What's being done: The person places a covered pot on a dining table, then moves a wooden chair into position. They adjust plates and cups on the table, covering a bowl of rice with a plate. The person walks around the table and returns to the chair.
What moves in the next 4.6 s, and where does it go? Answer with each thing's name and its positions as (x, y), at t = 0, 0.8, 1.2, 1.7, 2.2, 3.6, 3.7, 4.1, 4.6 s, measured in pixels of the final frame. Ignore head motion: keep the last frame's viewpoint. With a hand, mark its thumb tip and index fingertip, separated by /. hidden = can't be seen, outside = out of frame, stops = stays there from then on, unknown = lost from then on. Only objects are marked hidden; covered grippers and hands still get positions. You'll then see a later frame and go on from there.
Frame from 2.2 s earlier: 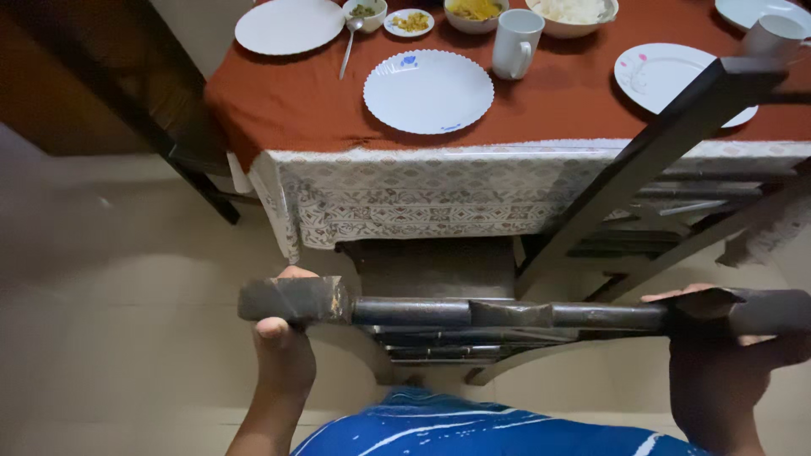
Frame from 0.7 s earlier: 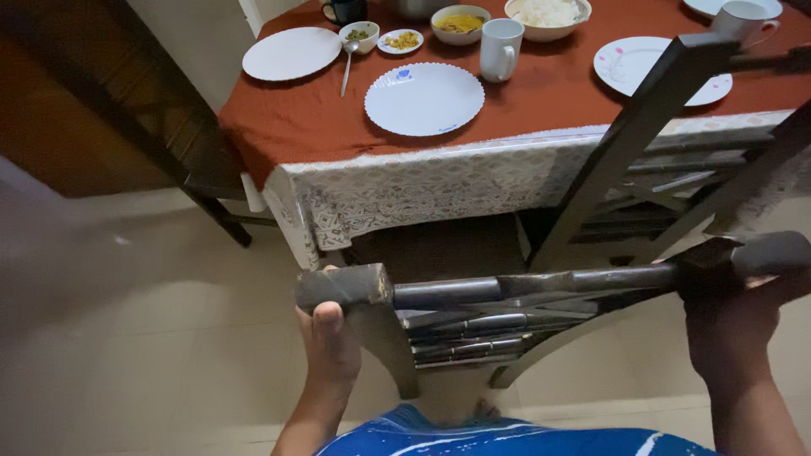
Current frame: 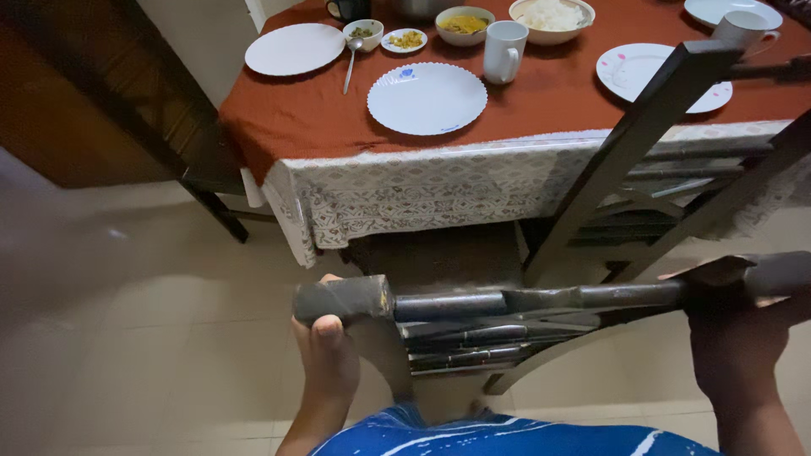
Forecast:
left hand: (324, 324)/(353, 303) (326, 341)/(356, 320) (330, 344)/(363, 318) (322, 345)/(350, 306) (231, 227)/(258, 251) (776, 177)/(741, 211) (766, 173)/(724, 204) (715, 173)/(674, 200) (698, 186)/(634, 160)
right hand: (695, 287)/(703, 284) (702, 297)/(700, 294) (718, 292)/(705, 292) outside/(712, 281) (765, 218)/(735, 226) outside outside outside (790, 156)/(778, 169)

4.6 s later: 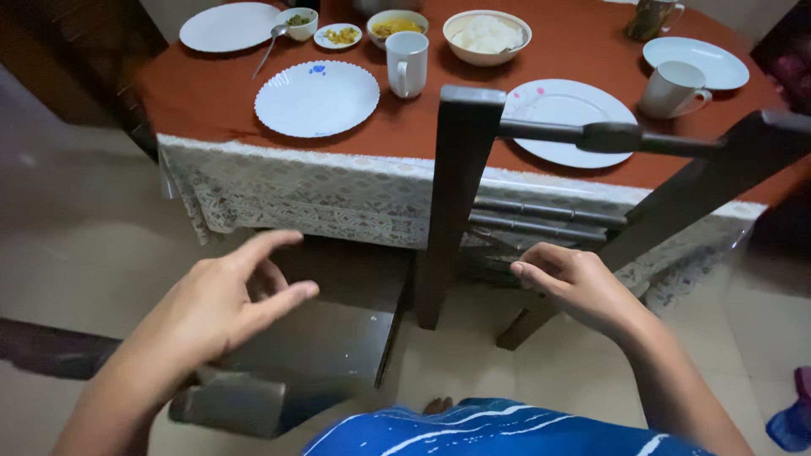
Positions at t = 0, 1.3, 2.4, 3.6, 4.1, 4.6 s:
dark wooden chair: (532, 234) (511, 222) (507, 221) (506, 236) (508, 239) (511, 249)
left hand: (311, 291)/(292, 244) (489, 62)/(458, 92) (425, 77)/(435, 88) (420, 90)/(419, 110) (427, 94)/(430, 129) (426, 107)/(422, 124)
right hand: (512, 266)/(525, 275) (735, 134)/(736, 145) (767, 124)/(696, 139) (768, 142)/(698, 157) (773, 139)/(704, 170) (793, 147)/(707, 165)

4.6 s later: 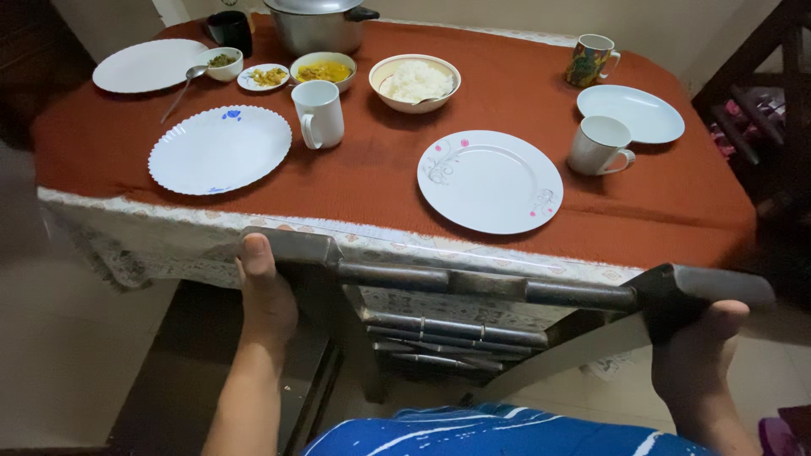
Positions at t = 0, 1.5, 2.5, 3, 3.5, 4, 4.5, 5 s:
dark wooden chair: (450, 339) (467, 428) outside outside outside outside outside outside
left hand: (257, 255)/(298, 241) (227, 411)/(294, 375) outside/(266, 446) outside outside outside outside outside
right hand: (737, 321)/(646, 299) outside/(714, 408) outside outside outside outside outside outside

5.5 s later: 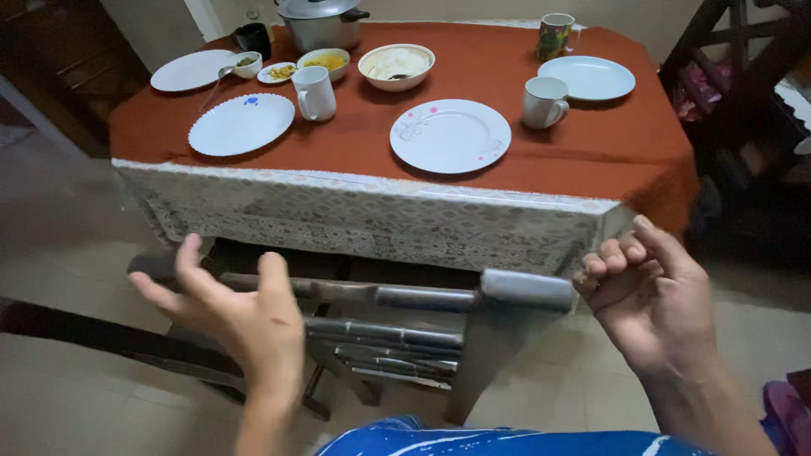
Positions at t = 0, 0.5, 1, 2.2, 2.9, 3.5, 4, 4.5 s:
left hand: (266, 258)/(191, 236) (532, 210)/(508, 190) outside/(792, 305) (671, 192)/(639, 183) (688, 162)/(651, 157) (796, 139)/(754, 135) outside/(799, 121) outside/(774, 85)
right hand: (647, 223)/(644, 259) (681, 275)/(677, 295) (753, 282)/(741, 304) (696, 154)/(697, 175) (667, 138)/(670, 160) (772, 115)/(766, 134) outside (780, 95)/(775, 110)

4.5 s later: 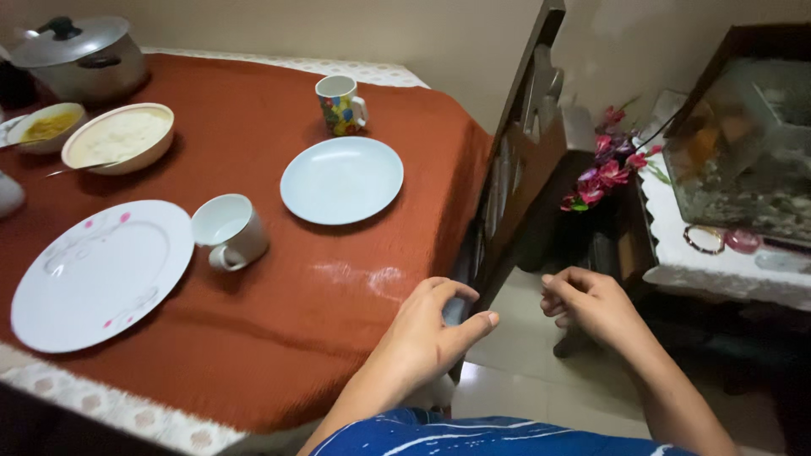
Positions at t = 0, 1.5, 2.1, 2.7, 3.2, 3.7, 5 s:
dark wooden chair: (513, 184) (535, 128) (521, 162) (524, 166) (543, 162) (568, 145) (586, 179)
left hand: (494, 321)/(471, 298) (587, 168)/(529, 143) (582, 153)/(527, 148) (576, 151)/(531, 153) (613, 156)/(571, 162) (655, 162)/(608, 157) (675, 216)/(626, 174)
right hand: (548, 277)/(546, 296) (573, 36)/(557, 60) (568, 22)/(528, 48) (581, 18)/(514, 41) (588, 23)/(541, 46) (612, 31)/(564, 62) (608, 37)/(574, 57)

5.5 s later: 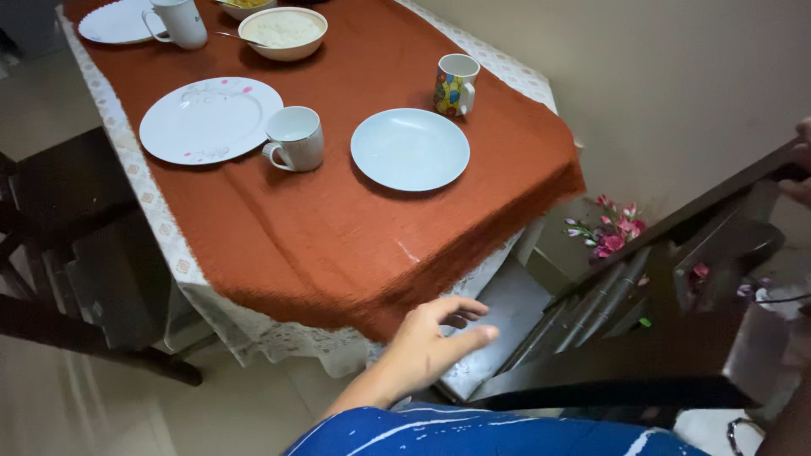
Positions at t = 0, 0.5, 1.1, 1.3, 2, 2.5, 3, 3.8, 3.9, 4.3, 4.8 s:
dark wooden chair: (600, 310) (551, 322) (551, 322) (551, 322) (551, 322) (551, 322) (551, 322) hidden hidden hidden hidden
plain pale blue plate: (409, 149) (409, 149) (409, 149) (409, 149) (424, 151) (431, 149) (427, 153) (422, 140) stops
left hand: (491, 337)/(485, 314) (354, 310)/(364, 314) (225, 271)/(243, 279) (251, 240)/(254, 242) (307, 229)/(287, 209) (275, 203)/(261, 202) (238, 181)/(239, 187) (227, 127)/(238, 143) (227, 118)/(238, 134) (232, 93)/(248, 120) (237, 88)/(263, 124)

